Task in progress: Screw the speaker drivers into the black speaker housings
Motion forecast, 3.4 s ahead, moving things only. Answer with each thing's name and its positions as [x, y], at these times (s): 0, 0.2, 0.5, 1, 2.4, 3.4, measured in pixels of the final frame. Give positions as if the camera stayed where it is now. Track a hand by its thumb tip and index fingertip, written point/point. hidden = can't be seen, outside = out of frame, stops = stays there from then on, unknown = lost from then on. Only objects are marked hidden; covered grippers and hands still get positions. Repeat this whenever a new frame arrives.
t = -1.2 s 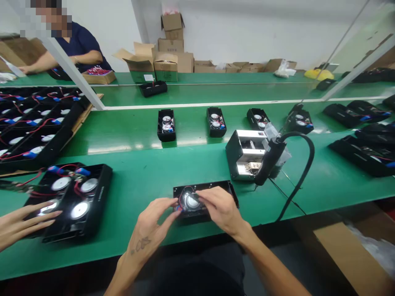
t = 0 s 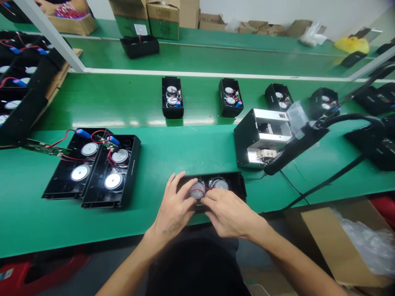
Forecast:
black speaker housing with two drivers: [210, 192] [213, 181] [205, 180] stops
left hand: [193, 203]/[198, 202] [197, 196]/[197, 191] [198, 186]/[189, 179] [198, 189]/[189, 182] [199, 189]/[191, 179] [201, 187]/[189, 178]
right hand: [208, 213]/[204, 209] [204, 196]/[200, 192] [201, 187]/[199, 177] [200, 191]/[199, 180] [199, 189]/[203, 180] [199, 186]/[201, 179]

